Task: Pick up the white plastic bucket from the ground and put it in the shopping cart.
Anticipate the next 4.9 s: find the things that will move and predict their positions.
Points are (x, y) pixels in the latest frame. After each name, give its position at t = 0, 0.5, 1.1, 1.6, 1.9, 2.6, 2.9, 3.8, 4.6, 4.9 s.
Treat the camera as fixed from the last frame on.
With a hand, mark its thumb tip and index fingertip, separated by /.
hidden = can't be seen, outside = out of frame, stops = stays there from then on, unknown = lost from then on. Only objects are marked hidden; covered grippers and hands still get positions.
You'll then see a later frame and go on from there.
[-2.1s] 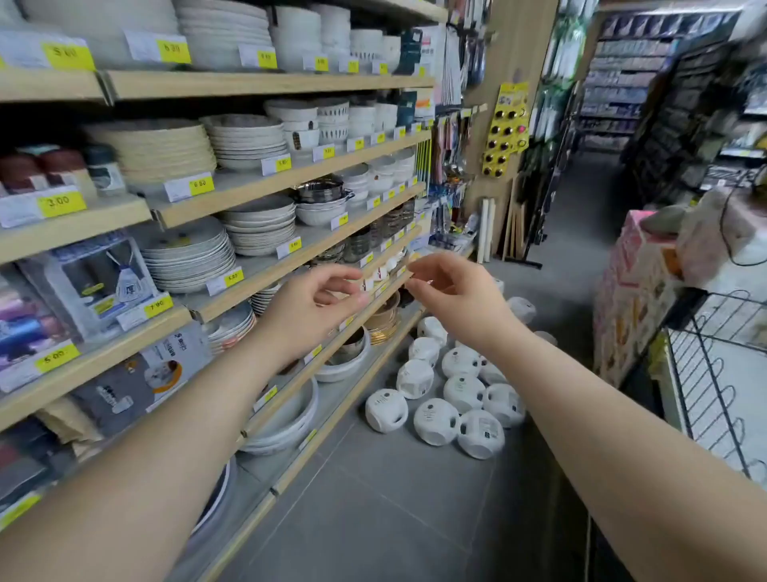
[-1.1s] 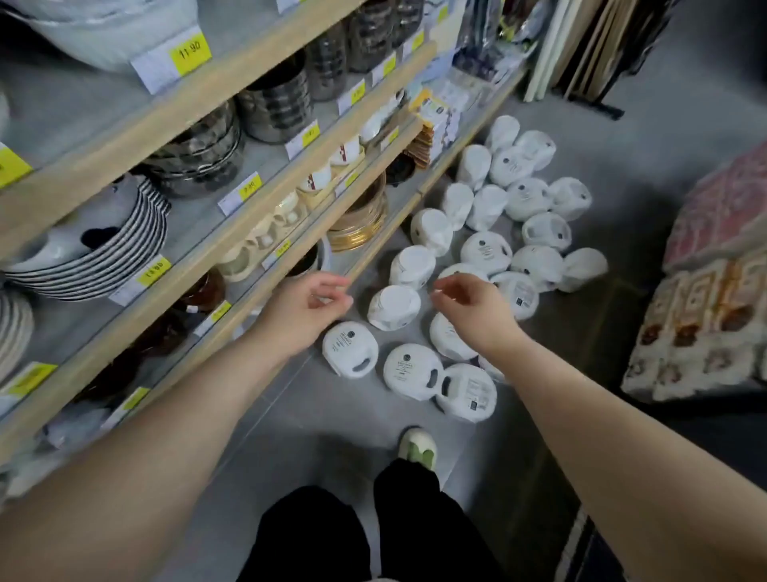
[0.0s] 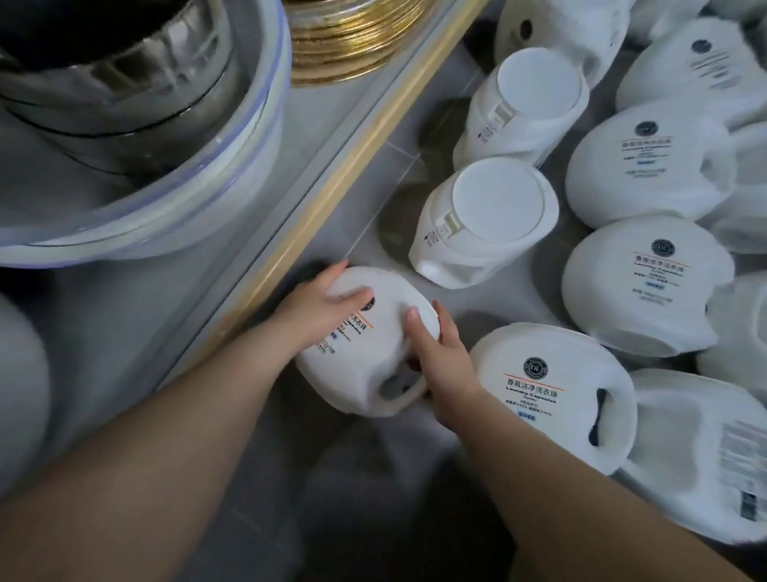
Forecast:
white plastic detergent jug: (366, 342) (395, 357) hidden hidden hidden hidden hidden hidden hidden hidden
left hand: (370, 288)/(347, 256) (346, 182)/(270, 166) unknown
right hand: (402, 305)/(429, 298) (465, 244)/(516, 184) unknown

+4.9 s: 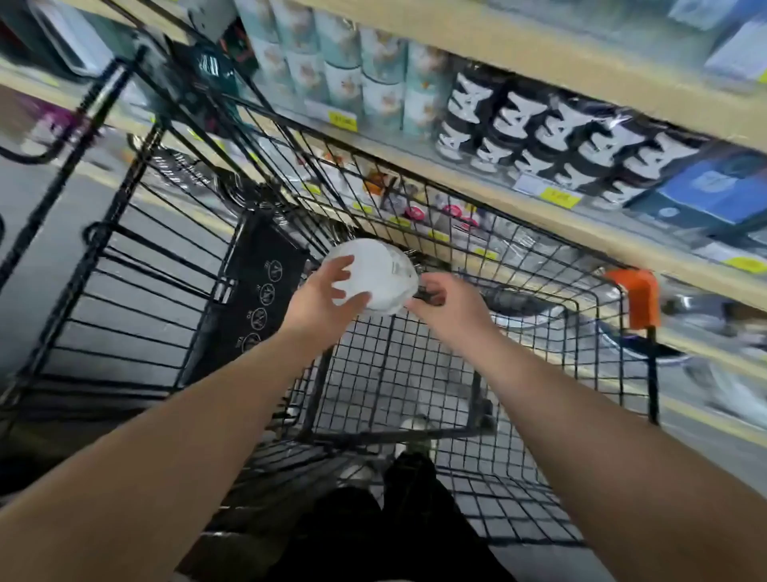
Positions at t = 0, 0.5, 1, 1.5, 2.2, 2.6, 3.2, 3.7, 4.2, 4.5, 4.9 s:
left hand: (366, 291)/(354, 257) (622, 434)/(635, 367) outside outside outside outside outside outside outside outside outside
right hand: (401, 300)/(417, 274) (706, 480)/(719, 451) outside outside outside outside outside outside outside outside outside

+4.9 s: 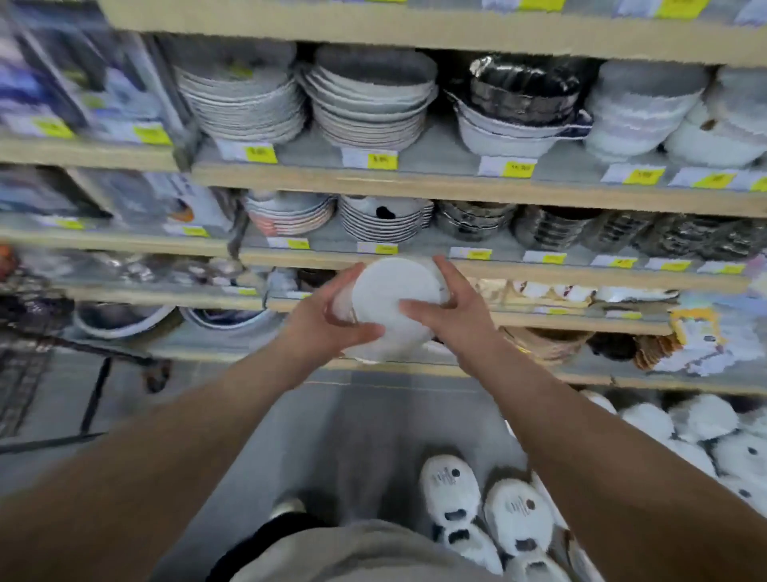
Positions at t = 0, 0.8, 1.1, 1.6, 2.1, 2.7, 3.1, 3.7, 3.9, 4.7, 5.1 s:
white plastic detergent jug: (393, 306) outside outside outside outside outside outside outside stops
left hand: (381, 329)/(365, 265) outside outside outside outside outside outside outside outside (261, 400)/(287, 386) (444, 434)/(460, 421)
right hand: (395, 308)/(418, 258) outside outside outside outside outside outside outside outside (272, 477)/(295, 481) (479, 505)/(491, 510)

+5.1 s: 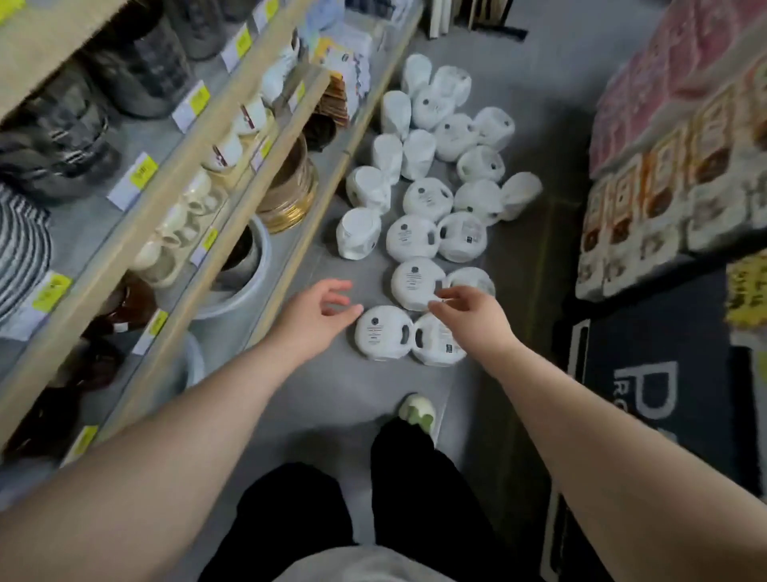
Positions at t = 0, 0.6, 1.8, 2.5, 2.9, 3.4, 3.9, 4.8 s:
white plastic detergent jug: (385, 332) (386, 335) (376, 292) (255, 246) (92, 458) hidden hidden hidden
left hand: (360, 307)/(353, 285) (373, 320)/(368, 308) (366, 293)/(355, 243) (238, 275)/(156, 179) (121, 548)/outside unknown
right hand: (433, 301)/(437, 293) (400, 315)/(406, 308) (375, 269)/(396, 243) (241, 243)/(226, 149) (83, 511)/outside unknown

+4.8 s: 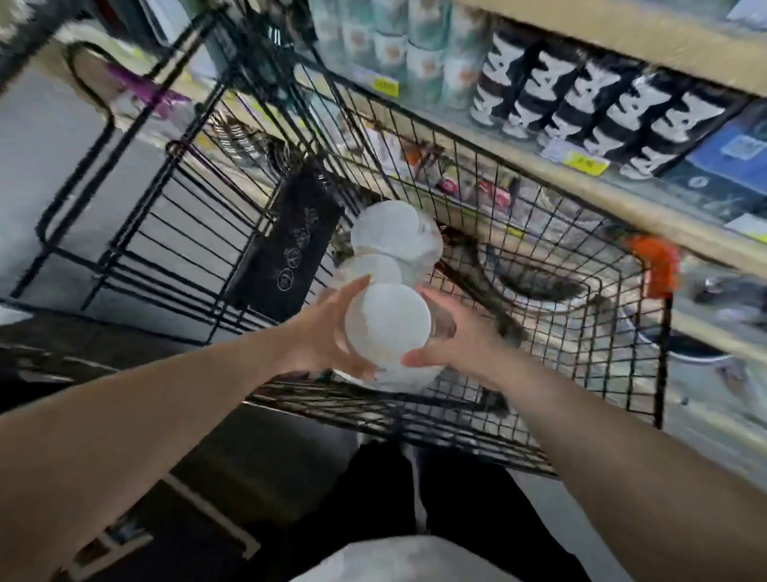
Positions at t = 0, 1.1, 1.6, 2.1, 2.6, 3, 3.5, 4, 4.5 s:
white plastic detergent jug: (391, 336) (368, 363) stops
left hand: (372, 373)/(367, 274) (406, 328)/(407, 305) outside outside outside outside outside outside outside
right hand: (400, 363)/(411, 284) (454, 316)/(463, 303) outside outside outside unknown

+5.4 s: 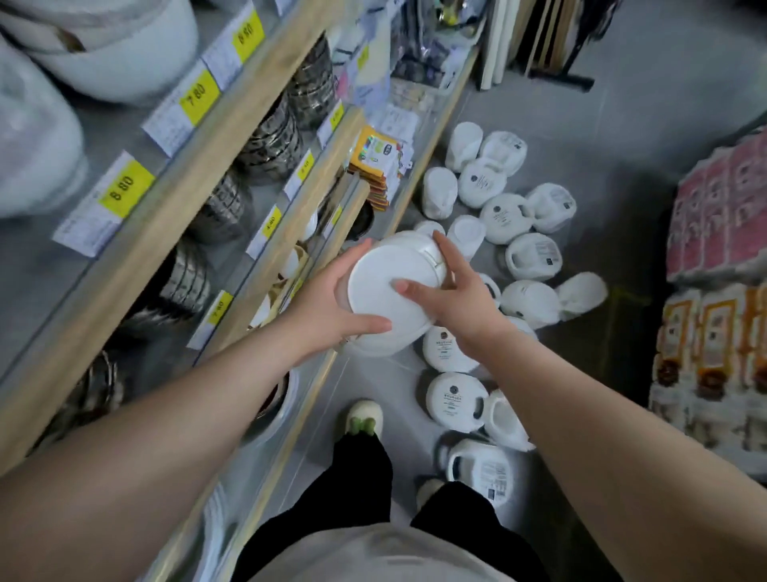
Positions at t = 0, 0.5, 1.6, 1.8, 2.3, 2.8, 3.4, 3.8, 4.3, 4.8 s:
white plastic detergent jug: (391, 294) (317, 479) hidden hidden hidden hidden hidden hidden outside hidden
left hand: (389, 325)/(374, 242) (340, 567)/(241, 487) unknown
right hand: (393, 282)/(425, 233) (307, 532)/(302, 387) unknown

